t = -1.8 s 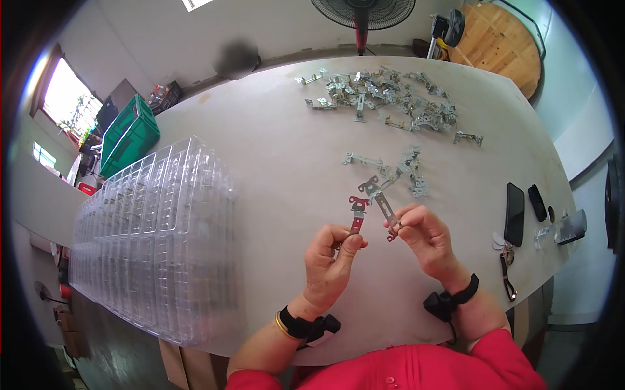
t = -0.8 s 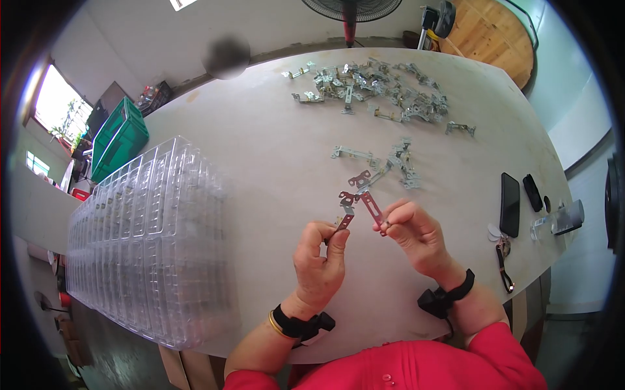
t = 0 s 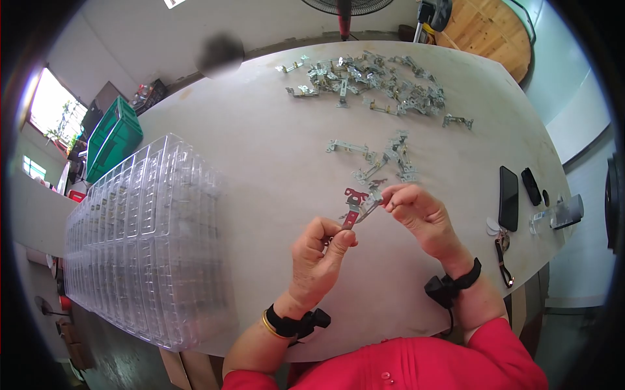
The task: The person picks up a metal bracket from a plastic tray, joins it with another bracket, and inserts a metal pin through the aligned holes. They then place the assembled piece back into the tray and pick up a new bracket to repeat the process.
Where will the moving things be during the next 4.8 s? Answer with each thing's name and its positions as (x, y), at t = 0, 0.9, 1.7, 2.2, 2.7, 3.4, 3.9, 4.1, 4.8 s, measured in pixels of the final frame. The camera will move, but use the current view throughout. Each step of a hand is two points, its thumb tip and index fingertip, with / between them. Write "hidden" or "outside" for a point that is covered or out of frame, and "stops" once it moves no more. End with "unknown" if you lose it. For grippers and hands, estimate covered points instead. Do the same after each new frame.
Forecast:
slotted metal bracket: (350, 218) (365, 228) (353, 221) (350, 218) (354, 219) (341, 213) (327, 221) (327, 224) (336, 219)
slotted metal bracket: (369, 207) (384, 206) (400, 210) (396, 204) (405, 212) (400, 188) stops
thin metal pin: (386, 202) (401, 204) (414, 188) (392, 188) (392, 183) (344, 190) (352, 192) (348, 202) (345, 211)
left hand: (347, 233)/(344, 236) (362, 245)/(353, 246) (355, 235)/(352, 240) (350, 231)/(350, 235) (354, 233)/(353, 236) (339, 220)/(335, 216) (320, 213)/(330, 216) (320, 212)/(331, 219) (328, 216)/(333, 223)
right hand: (396, 211)/(392, 204) (401, 212)/(397, 207) (414, 200)/(407, 196) (396, 193)/(395, 194) (398, 191)/(398, 191) (357, 196)/(360, 193) (365, 199)/(368, 198) (362, 209)/(366, 207) (359, 217)/(363, 212)

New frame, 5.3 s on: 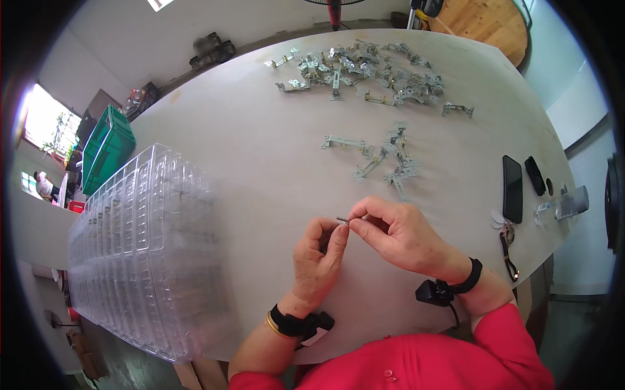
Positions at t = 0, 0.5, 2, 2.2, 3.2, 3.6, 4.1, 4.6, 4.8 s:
slotted metal bracket: (330, 234) (331, 226) (366, 241) (368, 242) (349, 237) (348, 215) (334, 229) (328, 222) (330, 224)
thin metal pin: (344, 219) (361, 208) (366, 214) (365, 215) (356, 241) (381, 194) (359, 220) (344, 219) (344, 219)
left hand: (345, 228)/(343, 229) (323, 218)/(330, 227) (358, 237)/(358, 243) (359, 239)/(357, 245) (341, 227)/(348, 238) (303, 216)/(333, 204) (320, 221)/(333, 208) (322, 221)/(336, 223) (324, 221)/(338, 225)
right hand: (358, 225)/(358, 222) (372, 214)/(373, 215) (372, 220)/(374, 230) (372, 221)/(376, 230) (366, 246)/(366, 241) (385, 206)/(381, 206) (366, 222)/(358, 229) (357, 225)/(361, 228) (356, 224)/(361, 225)

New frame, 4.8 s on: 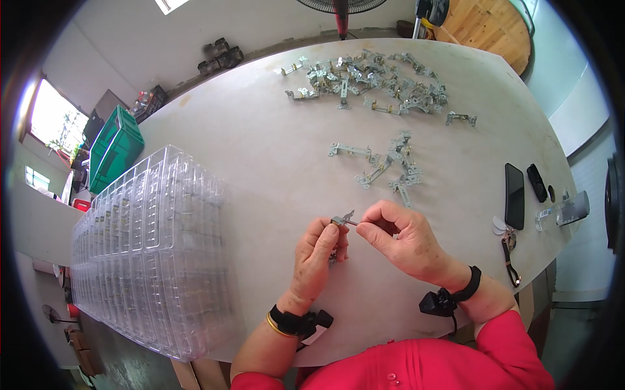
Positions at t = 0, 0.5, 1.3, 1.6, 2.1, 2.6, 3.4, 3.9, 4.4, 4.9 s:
slotted metal bracket: (337, 228) (346, 227) (359, 240) (341, 230) (342, 231) (352, 234) (369, 253) (357, 237) (359, 228) (356, 232)
thin metal pin: (352, 223) (353, 223) (360, 219) (373, 206) (361, 221) (365, 226) (379, 215) (369, 221) (383, 205) (370, 222)
left hand: (332, 225)/(345, 229) (337, 229)/(345, 235) (361, 240)/(356, 241) (330, 222)/(342, 240) (330, 225)/(342, 240) (344, 232)/(350, 247) (369, 254)/(365, 259) (365, 241)/(355, 241) (357, 238)/(347, 232) (353, 242)/(345, 236)
right hand: (363, 228)/(368, 230) (364, 228)/(368, 221) (369, 225)/(368, 222) (381, 211)/(380, 217) (370, 227)/(371, 230) (378, 225)/(369, 224) (379, 225)/(383, 232) (374, 227)/(375, 232) (386, 212)/(385, 217) (382, 226)/(386, 223)

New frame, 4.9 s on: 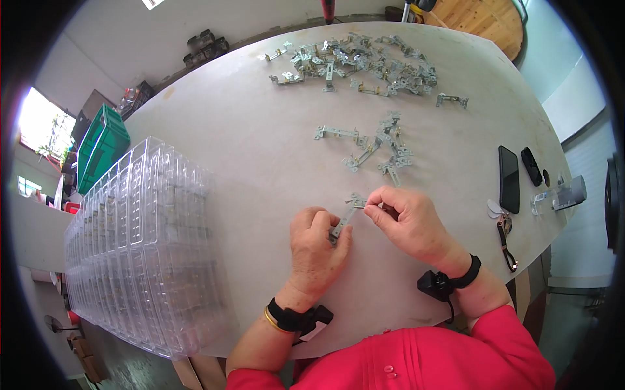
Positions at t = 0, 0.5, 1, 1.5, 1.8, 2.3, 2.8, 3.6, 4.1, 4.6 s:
slotted metal bracket: (346, 217) (349, 220) (353, 221) (355, 221) (354, 221) (353, 222) (351, 223) (343, 208) (236, 299) (102, 298)
thin metal pin: (359, 207) (360, 213) (362, 216) (362, 217) (360, 218) (358, 225) (364, 213) (380, 189) (371, 209) (366, 213)
left hand: (343, 228)/(334, 222) (348, 232)/(339, 227) (352, 234)/(343, 229) (352, 234)/(344, 231) (353, 234)/(344, 231) (353, 234)/(343, 232) (351, 230)/(339, 228) (340, 220)/(333, 219) (237, 314)/(221, 311) (104, 307)/(104, 308)
right hand: (373, 210)/(377, 207) (372, 215)/(374, 211) (372, 221)/(374, 217) (372, 221)/(374, 217) (371, 222)/(374, 220) (371, 225)/(374, 221) (375, 212)/(378, 211) (386, 185)/(382, 194) (379, 199)/(370, 205) (372, 207)/(368, 216)

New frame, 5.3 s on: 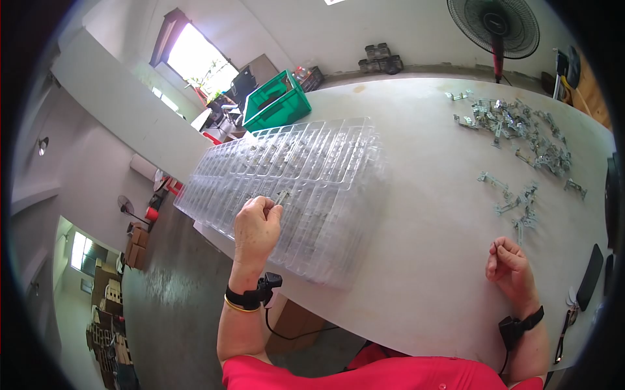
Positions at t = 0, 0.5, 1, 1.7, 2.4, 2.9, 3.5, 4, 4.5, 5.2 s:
slotted metal bracket: (520, 232) (520, 232) (520, 232) (520, 232) (520, 232) (520, 232) (520, 232) (520, 232) (520, 232) (507, 230)
thin metal pin: (495, 245) (495, 245) hidden hidden hidden hidden hidden hidden (470, 323) (465, 328)
left hand: (278, 207)/(271, 209) (286, 209)/(279, 205) (541, 372)/(564, 358) (532, 309)/(561, 300) (541, 312)/(568, 308) (532, 327)/(564, 316) (534, 319)/(561, 321) (530, 221)/(534, 198) (521, 231)/(510, 232) (510, 237)/(497, 239)

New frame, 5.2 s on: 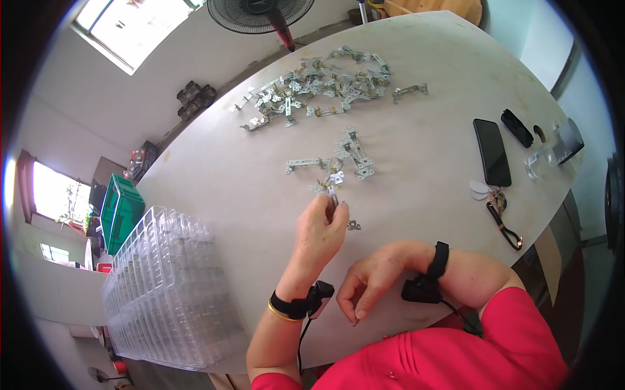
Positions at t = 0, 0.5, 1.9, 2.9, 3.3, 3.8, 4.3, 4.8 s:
slotted metal bracket: (339, 202) (309, 221) (316, 223) (319, 225) (312, 226) (312, 227) (329, 228) (336, 233)
thin metal pin: (355, 323) (323, 274) (331, 214) (345, 192) (334, 213) (334, 213) (333, 214) (339, 212)
left hand: (345, 208)/(333, 219) (300, 217)/(317, 221) (310, 222)/(319, 232) (314, 225)/(323, 236) (302, 220)/(316, 233) (305, 223)/(318, 235) (321, 230)/(327, 238) (337, 240)/(333, 243)
right hand: (359, 320)/(357, 321) (330, 275)/(326, 280) (343, 219)/(343, 216) (349, 201)/(350, 205) (341, 216)/(345, 222) (342, 216)/(347, 221) (345, 211)/(341, 219) (343, 212)/(342, 218)

